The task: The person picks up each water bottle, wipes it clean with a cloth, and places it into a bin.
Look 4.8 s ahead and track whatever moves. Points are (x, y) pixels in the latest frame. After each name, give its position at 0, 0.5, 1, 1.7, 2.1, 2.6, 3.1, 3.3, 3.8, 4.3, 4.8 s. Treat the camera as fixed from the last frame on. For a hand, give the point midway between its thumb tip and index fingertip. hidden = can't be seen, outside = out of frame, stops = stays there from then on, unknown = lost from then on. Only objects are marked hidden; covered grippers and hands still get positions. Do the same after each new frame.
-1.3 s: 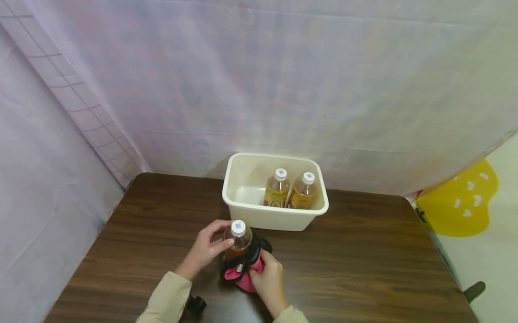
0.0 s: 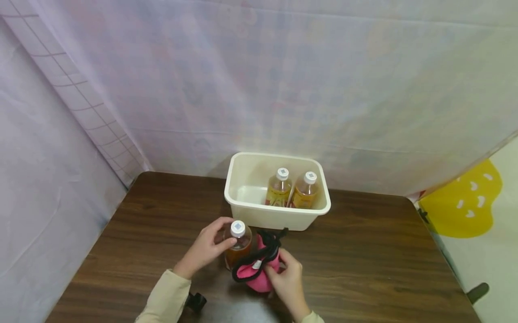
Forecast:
pink cloth with black trim: (258, 266) (248, 245) (247, 252) (248, 266) (247, 247) (248, 266) (249, 253) (245, 248) (248, 269) (250, 268) (275, 270)
right hand: (273, 256) (259, 238) (263, 245) (263, 253) (259, 239) (264, 259) (262, 244) (260, 241) (263, 258) (265, 256) (289, 259)

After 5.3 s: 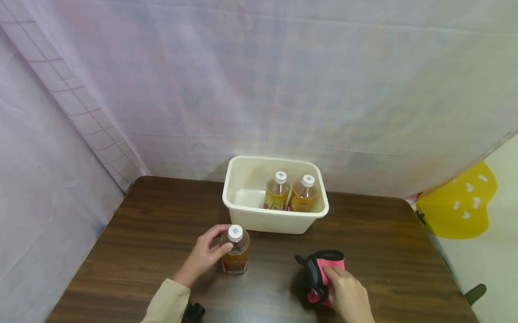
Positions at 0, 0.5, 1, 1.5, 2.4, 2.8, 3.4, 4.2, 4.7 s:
bottle of amber drink with white cap: (236, 250) (236, 250) (236, 250) (236, 250) (235, 250) (236, 250) (236, 250) (235, 234) (241, 175)
pink cloth with black trim: (323, 277) (339, 287) (339, 288) stops
left hand: (241, 234) (241, 233) (241, 233) (242, 234) (241, 234) (241, 234) (241, 234) (244, 215) (246, 159)
right hand: (332, 275) (344, 284) (341, 283) (338, 276) (338, 252) (333, 222) (325, 214) stops

